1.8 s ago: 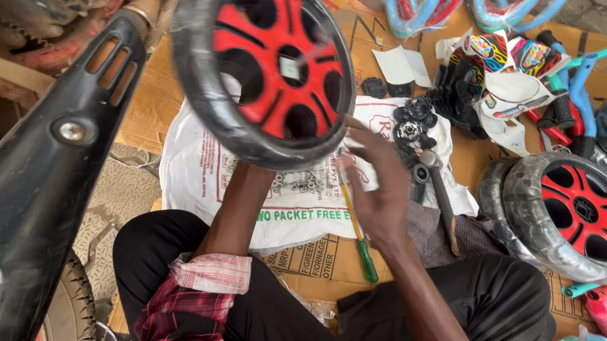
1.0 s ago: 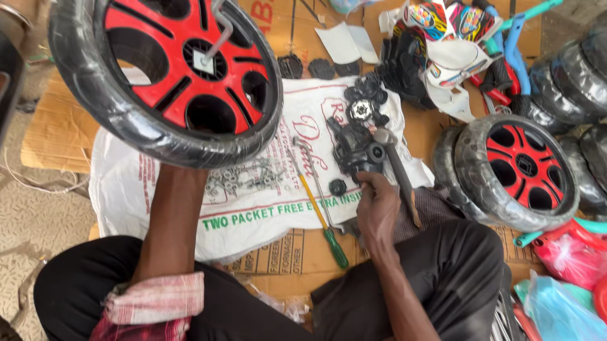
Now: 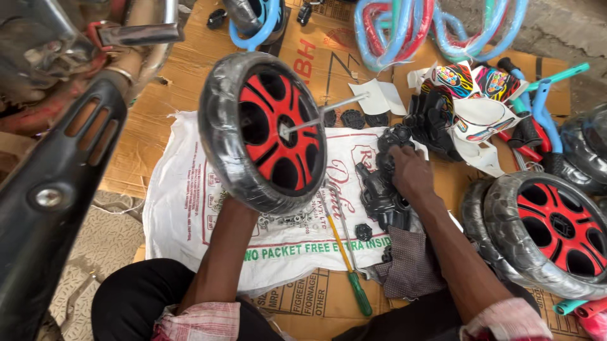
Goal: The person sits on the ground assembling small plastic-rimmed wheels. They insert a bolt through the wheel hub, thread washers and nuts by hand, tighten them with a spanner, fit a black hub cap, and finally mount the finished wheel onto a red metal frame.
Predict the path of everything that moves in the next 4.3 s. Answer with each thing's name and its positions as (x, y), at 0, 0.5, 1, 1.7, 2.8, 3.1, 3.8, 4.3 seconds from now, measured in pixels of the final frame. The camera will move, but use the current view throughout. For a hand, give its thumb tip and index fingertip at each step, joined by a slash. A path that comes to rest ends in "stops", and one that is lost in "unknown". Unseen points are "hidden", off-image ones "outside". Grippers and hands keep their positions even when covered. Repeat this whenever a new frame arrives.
red and black wheel with metal crank axle: (264, 131) (267, 140) (271, 143) (273, 146) (241, 109) (261, 122) hidden hidden
round black hub cap: (395, 142) (390, 130) (384, 140) hidden (269, 105) (287, 120) hidden hidden
small metal washer: hidden hidden hidden hidden hidden (326, 189) (341, 137) hidden
left hand: (236, 112)/(269, 108) (239, 123)/(270, 121) (236, 131)/(267, 128) (247, 128)/(277, 127) (211, 114)/(241, 116) (227, 118)/(258, 117) unknown
right hand: (398, 168)/(391, 151) (401, 140)/(397, 131) (379, 151)/(385, 126) (295, 189)/(333, 130) (317, 206)/(305, 193) (323, 197)/(321, 186) (343, 138)/(344, 130) (360, 163)/(362, 151)

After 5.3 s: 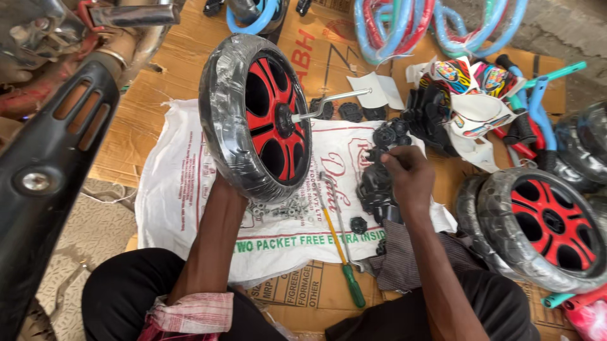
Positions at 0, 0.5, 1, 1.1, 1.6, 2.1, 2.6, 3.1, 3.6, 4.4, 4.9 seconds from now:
red and black wheel with metal crank axle: hidden (265, 127) (272, 130) (273, 131) (288, 139) (288, 138) (290, 134) (287, 132) (307, 154) (293, 138) (264, 139)
round black hub cap: hidden (293, 134) (302, 137) (302, 137) (313, 149) (312, 151) (313, 150) (324, 154) (323, 150) (321, 145) (286, 139)
black plastic axle bushing: (392, 159) (388, 142) (384, 138) (382, 138) (363, 151) (361, 157) (363, 163) (343, 166) (349, 186) (345, 148) (307, 131)
small metal washer: hidden (304, 134) (311, 138) (311, 139) (324, 150) (322, 155) hidden hidden hidden hidden hidden
right hand: (385, 156)/(389, 152) (380, 163)/(402, 131) (394, 143)/(387, 129) (384, 146)/(385, 128) (352, 158)/(354, 142) (361, 173)/(361, 146) (356, 162)/(352, 185) (372, 169)/(347, 180) (349, 174)/(348, 170) (330, 154)/(340, 149) (348, 220)/(348, 204)

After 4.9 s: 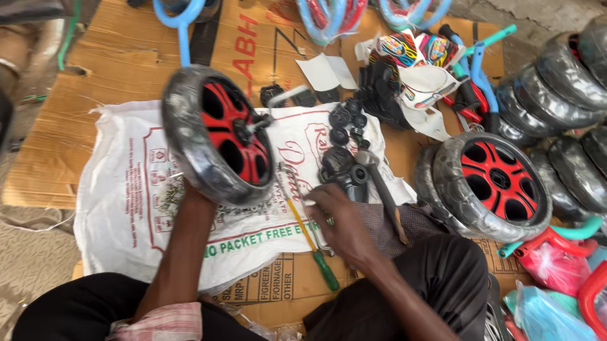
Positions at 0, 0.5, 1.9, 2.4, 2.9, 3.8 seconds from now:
red and black wheel with metal crank axle: (218, 135) (182, 147) (223, 129) (224, 121) (253, 120) (354, 89)
round black hub cap: (242, 133) (212, 142) (243, 124) (243, 111) (281, 118) hidden
black plastic axle bushing: (263, 121) (239, 134) (263, 120) hidden hidden hidden
red metal fork: hidden hidden (499, 200) (300, 230) (294, 227) (294, 214)
red and black wheel without axle: (493, 184) (487, 187) (436, 179) stops
left hand: (202, 129)/(218, 132) (177, 136)/(196, 133) (193, 122)/(210, 114) (200, 120)/(217, 109) (230, 117)/(245, 110) (260, 184)/(223, 177)
right hand: (314, 207)/(312, 191) (479, 128)/(508, 140) (524, 232)/(521, 208) (304, 195)/(303, 189) (297, 125)/(296, 102) (370, 144)/(375, 121)

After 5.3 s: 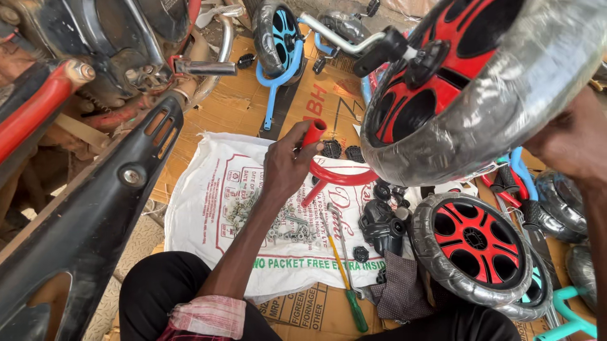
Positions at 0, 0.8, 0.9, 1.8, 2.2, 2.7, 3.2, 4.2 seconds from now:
red and black wheel with metal crank axle: (479, 81) (404, 122) (402, 122) (395, 107) (388, 103) (387, 103) (370, 105) (370, 104)
red metal fork: (325, 176) (323, 173) (322, 172) (319, 175) (318, 173) (319, 173) (311, 169) (313, 169)
left hand: (323, 145)/(314, 123) (329, 142)/(319, 121) (330, 137)/(320, 110) (322, 119)/(328, 108) (312, 118)/(318, 102) (308, 118)/(319, 107) (298, 117)/(311, 111) (305, 111)/(319, 112)
right hand: (520, 100)/(506, 88) (445, 164)/(439, 152) (440, 163)/(435, 152) (433, 153)/(428, 141) (427, 149)/(422, 132) (433, 140)/(428, 121) (420, 132)/(416, 125) (388, 133)/(387, 110)

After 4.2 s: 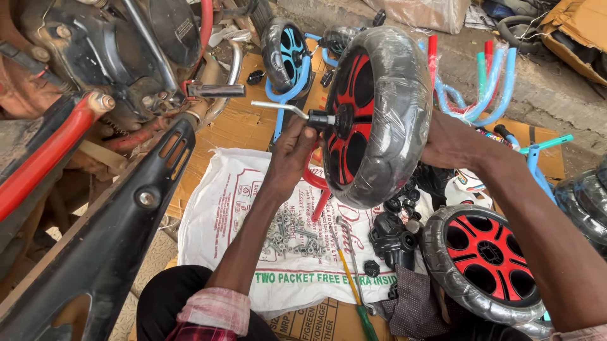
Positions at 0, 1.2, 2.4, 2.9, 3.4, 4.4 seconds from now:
red and black wheel with metal crank axle: (377, 117) (368, 118) (360, 113) (364, 113) (375, 115) (388, 196)
red metal fork: (322, 184) (321, 180) (311, 181) (312, 181) (319, 185) (276, 188)
left hand: (313, 127)/(326, 127) (305, 123)/(321, 126) (296, 122)/(310, 122) (298, 125)/(317, 120) (317, 141)/(317, 140) (333, 157)/(340, 161)
right hand: (397, 146)/(395, 123) (408, 154)/(405, 146) (399, 144)/(397, 139) (411, 145)/(407, 139) (409, 153)/(404, 146) (394, 237)/(407, 228)

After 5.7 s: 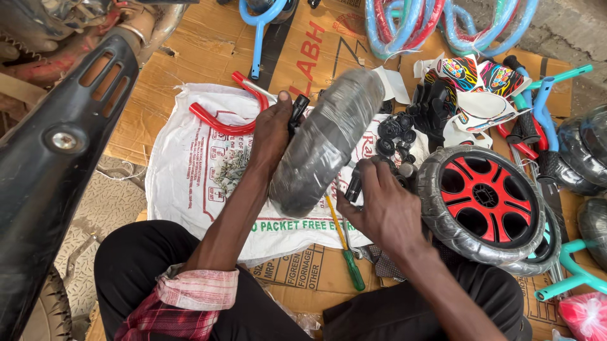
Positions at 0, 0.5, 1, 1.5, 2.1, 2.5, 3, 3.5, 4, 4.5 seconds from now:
red and black wheel with metal crank axle: (327, 142) (327, 136) (326, 139) (316, 137) (316, 118) (297, 112) (262, 96) (271, 102) (279, 112) (315, 130)
round black hub cap: hidden hidden hidden hidden (343, 139) (327, 123) (294, 100) (303, 109) (309, 117) (343, 138)
black plastic axle bushing: (355, 183) (374, 175) (367, 182) (361, 189) (386, 184) (431, 177) (430, 191) hidden hidden hidden
small metal washer: hidden hidden hidden hidden (355, 141) (341, 126) (308, 98) (316, 107) (322, 115) hidden
small metal washer: hidden hidden hidden hidden hidden hidden hidden (317, 200) (405, 132) (355, 140)
left hand: (285, 93)/(305, 116) (288, 87)/(309, 103) (286, 86)/(313, 104) (279, 82)/(299, 104) (286, 93)/(312, 109) (262, 90)/(287, 98) (226, 94)/(246, 93) (237, 99)/(250, 96) (240, 101)/(257, 95) (278, 122)/(295, 123)
right hand: (340, 196)/(364, 169) (374, 199)/(359, 179) (354, 202)/(362, 174) (363, 208)/(371, 177) (402, 188)/(371, 189) (417, 207)/(389, 177) (398, 184)/(402, 185) (316, 203)/(318, 196) (402, 138)/(404, 128) (355, 156)/(358, 144)

